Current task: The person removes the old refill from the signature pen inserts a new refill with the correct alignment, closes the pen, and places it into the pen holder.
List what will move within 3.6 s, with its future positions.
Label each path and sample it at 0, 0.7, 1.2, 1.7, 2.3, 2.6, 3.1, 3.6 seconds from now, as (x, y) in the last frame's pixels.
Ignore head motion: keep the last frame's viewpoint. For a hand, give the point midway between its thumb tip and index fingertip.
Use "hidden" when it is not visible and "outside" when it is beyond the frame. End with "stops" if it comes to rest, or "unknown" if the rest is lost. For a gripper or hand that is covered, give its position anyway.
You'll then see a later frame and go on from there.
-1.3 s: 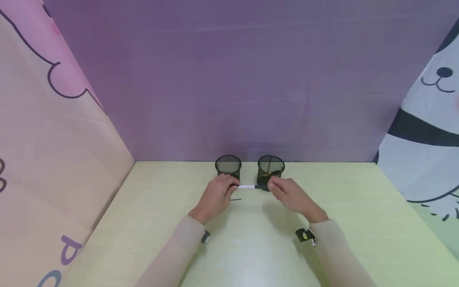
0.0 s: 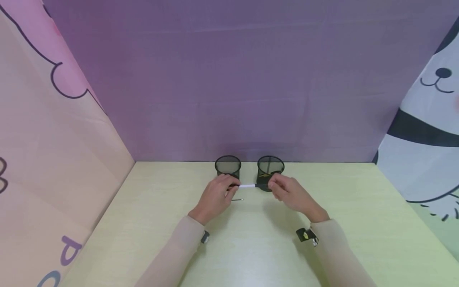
black and white signature pen: (251, 186) (254, 182) (265, 168) (277, 162) (281, 166) (277, 170) (273, 174) (272, 174)
left hand: (241, 186) (235, 182) (214, 175) (211, 190) (212, 196) stops
right hand: (270, 187) (275, 184) (285, 173) (297, 166) (299, 167) (294, 168) (286, 170) (286, 171)

